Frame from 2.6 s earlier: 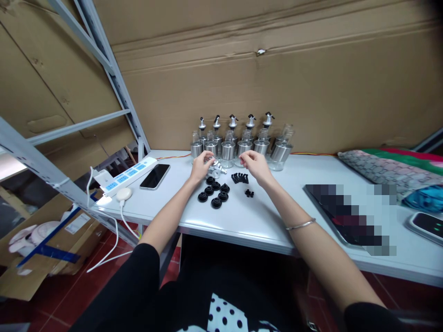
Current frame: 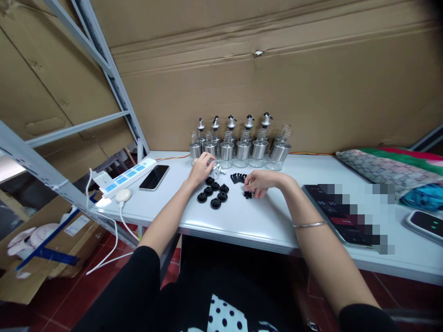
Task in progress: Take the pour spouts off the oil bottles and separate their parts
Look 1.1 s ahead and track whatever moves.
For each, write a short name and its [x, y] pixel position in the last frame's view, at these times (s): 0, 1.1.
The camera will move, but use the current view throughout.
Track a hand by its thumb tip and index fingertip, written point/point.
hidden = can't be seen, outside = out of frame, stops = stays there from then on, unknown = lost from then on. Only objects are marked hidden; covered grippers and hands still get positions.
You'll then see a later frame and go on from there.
left hand: [214, 162]/[216, 162] [210, 155]/[198, 164]
right hand: [239, 195]/[245, 191] [266, 140]/[275, 156]

